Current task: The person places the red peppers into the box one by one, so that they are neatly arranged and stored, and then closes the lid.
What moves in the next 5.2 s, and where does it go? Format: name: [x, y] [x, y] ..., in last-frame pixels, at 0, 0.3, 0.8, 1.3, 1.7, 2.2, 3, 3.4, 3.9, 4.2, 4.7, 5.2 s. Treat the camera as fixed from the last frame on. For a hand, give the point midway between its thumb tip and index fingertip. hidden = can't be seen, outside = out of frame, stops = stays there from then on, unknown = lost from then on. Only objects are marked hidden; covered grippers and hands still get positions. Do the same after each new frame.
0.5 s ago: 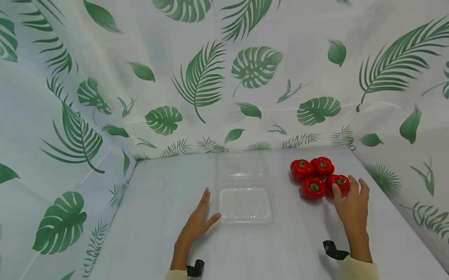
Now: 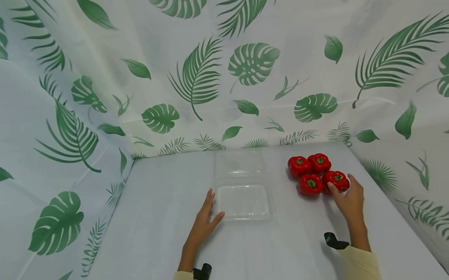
red bell pepper: [335, 182] [336, 182] [339, 184] [342, 177] [300, 169] [253, 181] [232, 189] [226, 188] stops
right hand: [347, 179] [346, 180] [351, 183] [352, 177] [309, 170] [259, 180] [236, 187] [232, 186] [237, 183] [236, 183] [238, 184] [240, 184]

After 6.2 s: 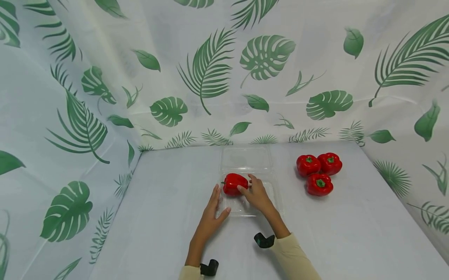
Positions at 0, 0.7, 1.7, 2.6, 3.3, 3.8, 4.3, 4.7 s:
red bell pepper: [319, 184] [319, 184] [319, 184] [318, 187] [316, 185] [312, 180] [301, 177] [287, 175]
right hand: [251, 181] [283, 173] [323, 185] [323, 186] [323, 182] [321, 174] [313, 171] [298, 172]

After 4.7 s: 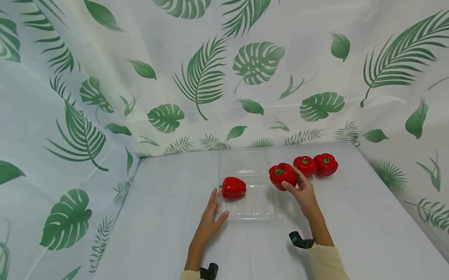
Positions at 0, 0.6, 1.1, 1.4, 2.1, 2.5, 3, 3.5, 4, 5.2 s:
red bell pepper: [283, 177] [267, 180] [262, 183] [260, 184] stops
right hand: [293, 173] [274, 179] [267, 182] [266, 183] [264, 185] [265, 185] [264, 184] [265, 185] [265, 185] [308, 172]

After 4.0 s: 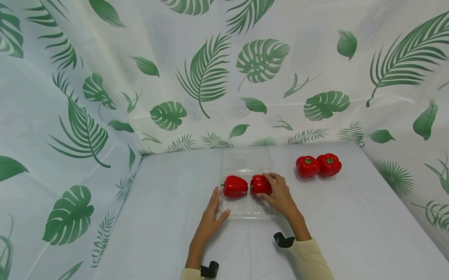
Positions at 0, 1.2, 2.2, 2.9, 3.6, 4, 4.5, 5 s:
red bell pepper: [307, 166] [307, 167] [304, 171] [303, 173] [305, 176] [301, 173] [284, 172] [266, 180]
right hand: [267, 185] [312, 172] [312, 174] [312, 175] [312, 175] [309, 169] [295, 169] [275, 177]

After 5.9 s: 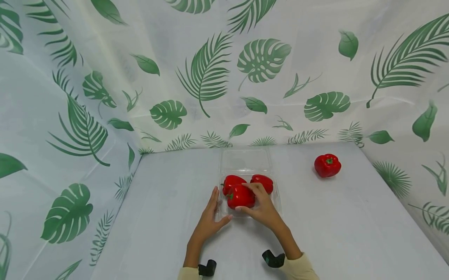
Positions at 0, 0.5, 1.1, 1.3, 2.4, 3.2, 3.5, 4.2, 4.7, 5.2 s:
right hand: [247, 196] [242, 200] [244, 199] [245, 199] [243, 201] [244, 201] [244, 201] [245, 200] [264, 189] [306, 172]

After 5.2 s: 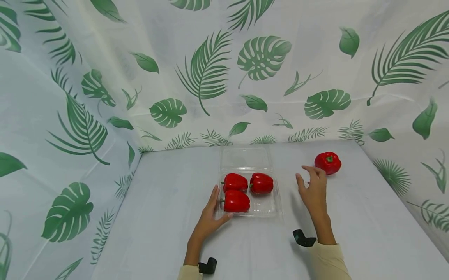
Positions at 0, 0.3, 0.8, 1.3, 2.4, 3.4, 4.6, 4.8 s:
red bell pepper: [328, 163] [328, 163] [328, 163] [325, 164] [307, 171] [277, 186] [265, 199] [265, 200]
right hand: [307, 171] [331, 165] [333, 164] [335, 164] [316, 168] [286, 183] [269, 198] [268, 199]

